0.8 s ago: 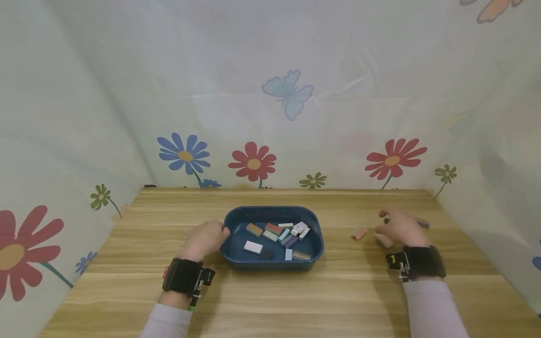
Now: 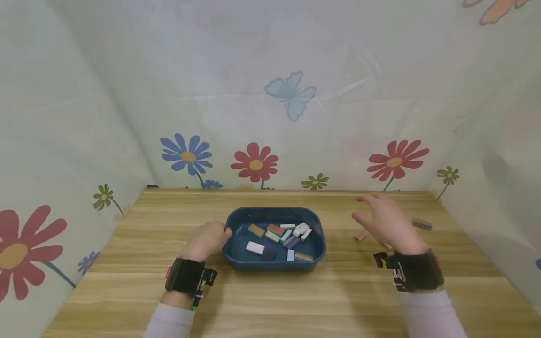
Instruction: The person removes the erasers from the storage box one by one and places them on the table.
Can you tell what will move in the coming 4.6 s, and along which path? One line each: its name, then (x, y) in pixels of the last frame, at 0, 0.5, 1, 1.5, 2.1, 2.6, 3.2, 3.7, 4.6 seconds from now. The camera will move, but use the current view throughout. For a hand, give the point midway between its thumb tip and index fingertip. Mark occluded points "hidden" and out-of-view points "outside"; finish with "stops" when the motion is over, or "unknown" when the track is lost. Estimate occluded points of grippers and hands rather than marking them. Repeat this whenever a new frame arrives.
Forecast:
black eraser: (270, 254) (270, 254) (270, 254) (268, 253) (272, 254) (274, 254) (285, 230) (344, 199) (362, 210)
right hand: (354, 206) (290, 229) (273, 253) (275, 254) (282, 253) (281, 252) (292, 233) (346, 201) (366, 210)

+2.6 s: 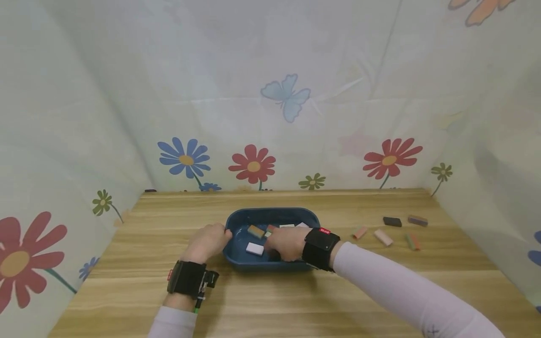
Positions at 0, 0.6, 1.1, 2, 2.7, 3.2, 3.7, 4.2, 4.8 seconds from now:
black eraser: (274, 253) (284, 229) (342, 198) (359, 208) hidden hidden hidden hidden (362, 211)
right hand: (281, 252) (291, 232) (343, 200) (363, 208) (361, 205) (362, 210) (344, 197) (298, 209) (294, 249)

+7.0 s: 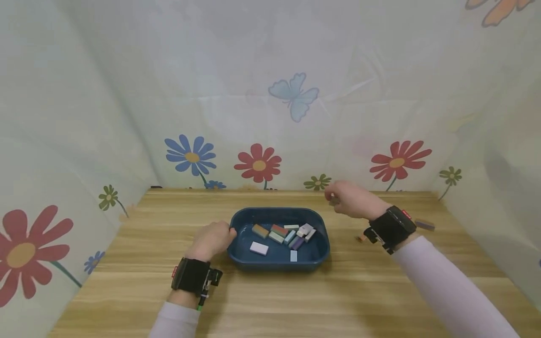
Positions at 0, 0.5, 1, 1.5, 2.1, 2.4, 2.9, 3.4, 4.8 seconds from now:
tan and gray eraser: (333, 198) (348, 208) (350, 216) (351, 219) (354, 223) stops
right hand: (331, 206) (348, 213) (349, 219) (346, 216) (344, 203) (335, 200) (300, 227) (290, 252) (293, 255)

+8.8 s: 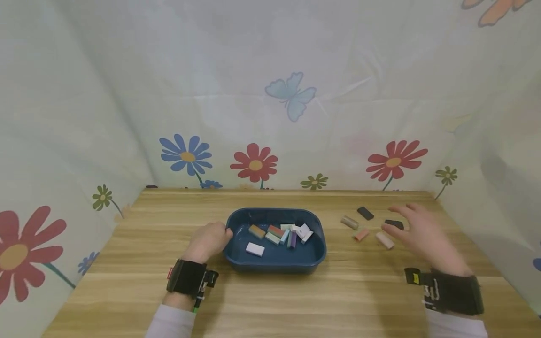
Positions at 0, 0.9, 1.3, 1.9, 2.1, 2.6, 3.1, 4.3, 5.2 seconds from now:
white patterned eraser: (304, 232) (304, 232) (303, 231) (300, 231) (301, 234) (302, 227) (340, 214) (366, 263) (367, 266)
right hand: (385, 215) (310, 225) (301, 232) (302, 230) (301, 232) (300, 228) (333, 217) (360, 263) (329, 228)

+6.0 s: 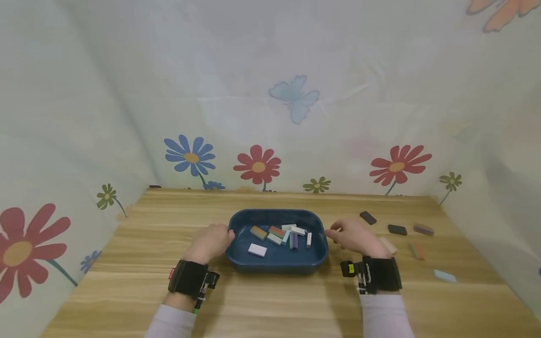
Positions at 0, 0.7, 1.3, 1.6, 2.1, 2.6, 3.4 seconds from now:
white sleeved eraser: (309, 239) (309, 239) (309, 239) (309, 239) (309, 239) (304, 232) (297, 219)
left hand: (235, 235) (236, 235) (243, 224) (283, 221) (309, 235) (312, 241) (304, 218)

